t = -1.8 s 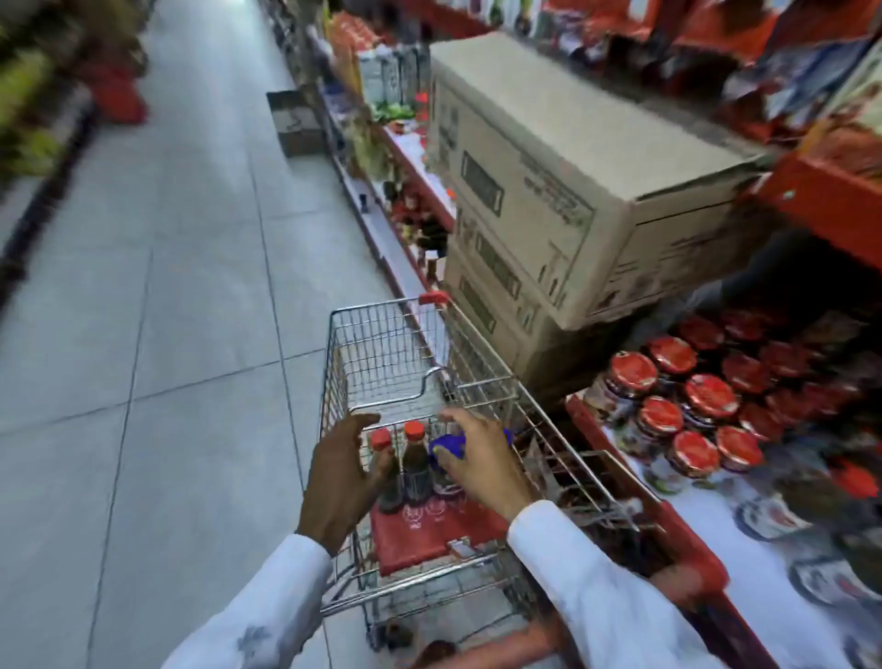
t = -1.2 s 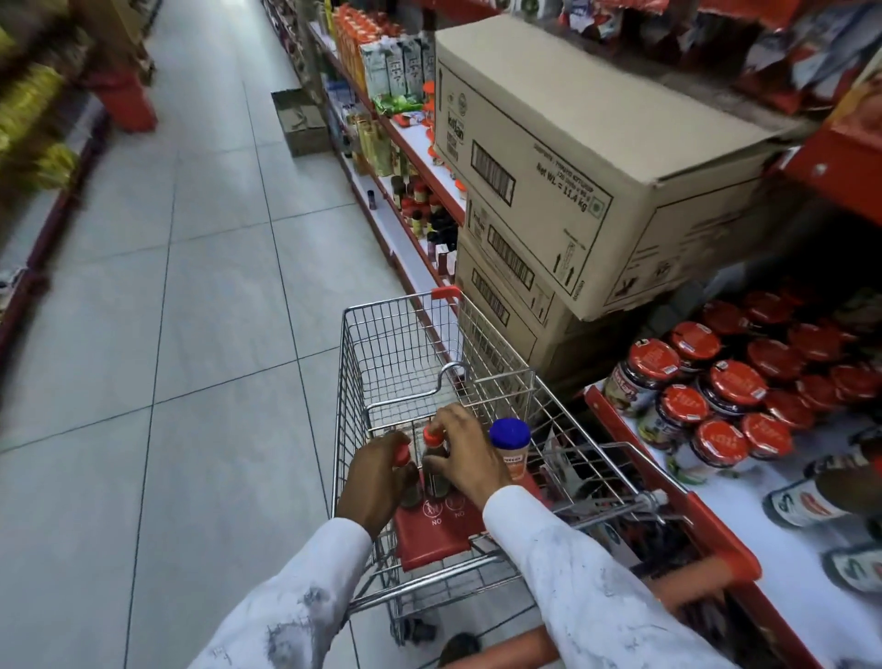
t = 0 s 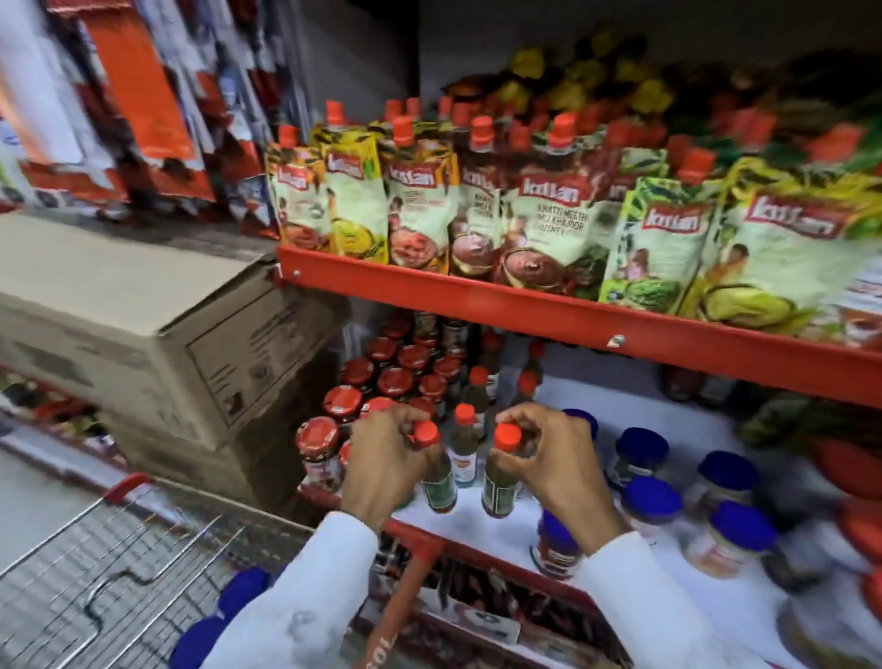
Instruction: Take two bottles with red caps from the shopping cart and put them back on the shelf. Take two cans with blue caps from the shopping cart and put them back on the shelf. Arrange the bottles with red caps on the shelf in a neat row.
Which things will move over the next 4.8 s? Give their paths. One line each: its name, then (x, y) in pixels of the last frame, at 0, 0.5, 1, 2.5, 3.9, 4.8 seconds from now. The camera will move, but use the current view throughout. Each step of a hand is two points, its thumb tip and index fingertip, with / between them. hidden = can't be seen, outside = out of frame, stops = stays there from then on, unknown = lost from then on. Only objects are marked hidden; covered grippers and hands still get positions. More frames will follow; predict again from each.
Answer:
small sauce bottle with red cap: (436, 472) (453, 471) hidden hidden (479, 483) (479, 483)
small sauce bottle with red cap: (502, 472) (506, 489) (518, 486) stops
small jar with blue lid: (198, 647) (198, 647) (198, 647) (185, 648) (663, 563) (665, 561)
small jar with blue lid: (245, 596) (245, 596) (245, 596) (260, 569) (735, 586) (734, 588)
left hand: (435, 453)/(432, 426) (465, 459)/(461, 437) (372, 484)/(343, 424) (209, 656)/(172, 630) (696, 595)/(680, 554) (496, 493)/(483, 440)
right hand: (497, 457)/(496, 428) (516, 479)/(504, 462) (416, 485)/(409, 420) (249, 602)/(255, 550) (734, 610)/(766, 575) (555, 495)/(565, 440)

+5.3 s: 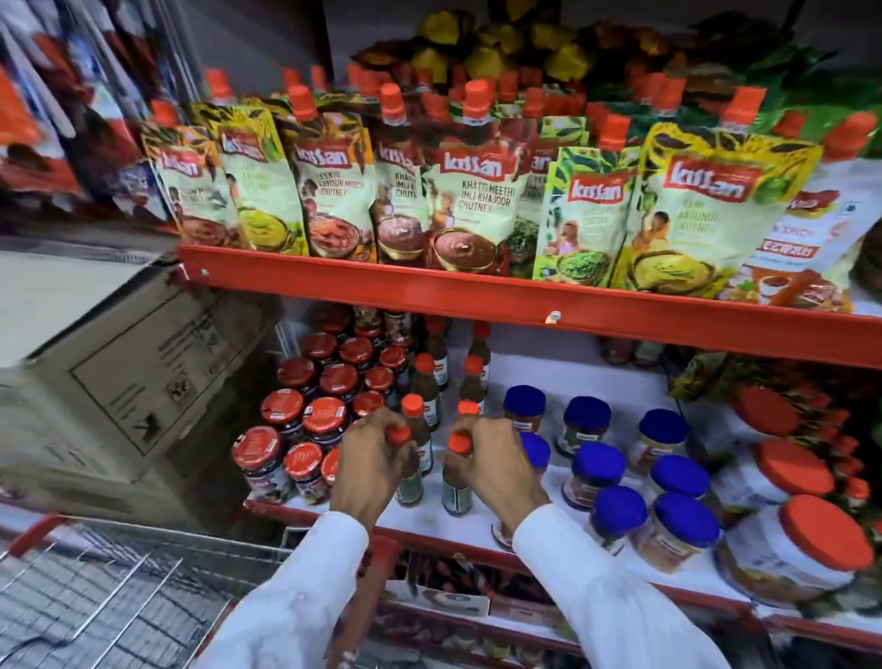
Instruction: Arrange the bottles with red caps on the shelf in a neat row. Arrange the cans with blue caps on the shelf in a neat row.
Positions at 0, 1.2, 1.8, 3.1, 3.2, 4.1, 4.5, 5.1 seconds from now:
left hand: (406, 451)/(405, 432) (385, 457)/(406, 428) (384, 463)/(400, 432) (404, 469)/(403, 449) (403, 469)/(402, 449) (566, 524)/(564, 507) (614, 540)/(609, 515) (571, 535)/(594, 504)
right hand: (454, 455)/(449, 448) (460, 476)/(453, 439) (455, 484)/(439, 451) (448, 482)/(451, 460) (447, 482)/(450, 459) (655, 535)/(644, 491) (656, 523)/(621, 494) (630, 540)/(618, 505)

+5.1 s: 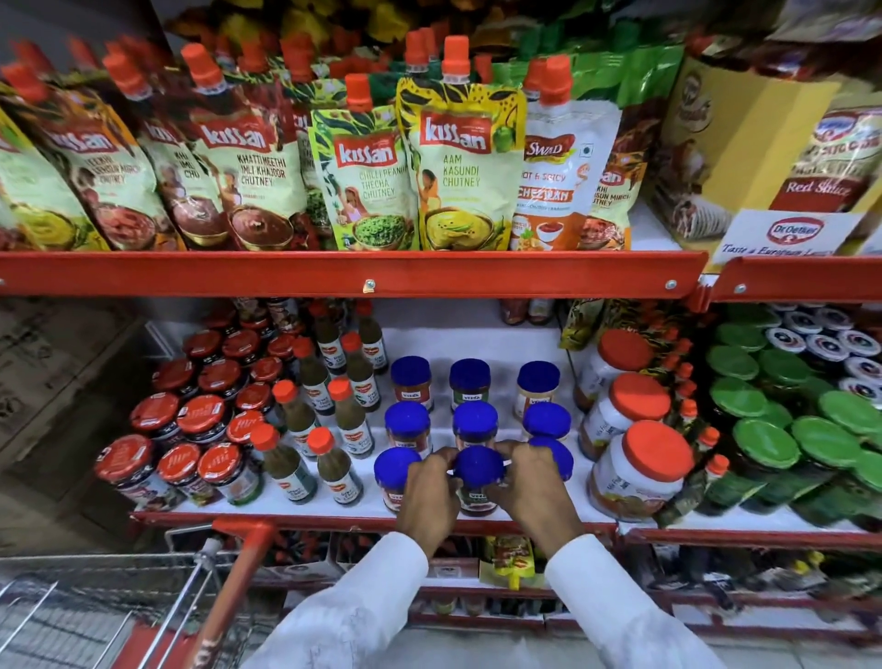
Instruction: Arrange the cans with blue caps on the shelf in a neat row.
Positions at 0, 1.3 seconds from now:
small jar with blue lid: (555, 461) (545, 479)
left hand: (442, 490)/(465, 458) (548, 485)/(542, 449)
right hand: (494, 486)/(485, 456) (594, 488)/(569, 450)

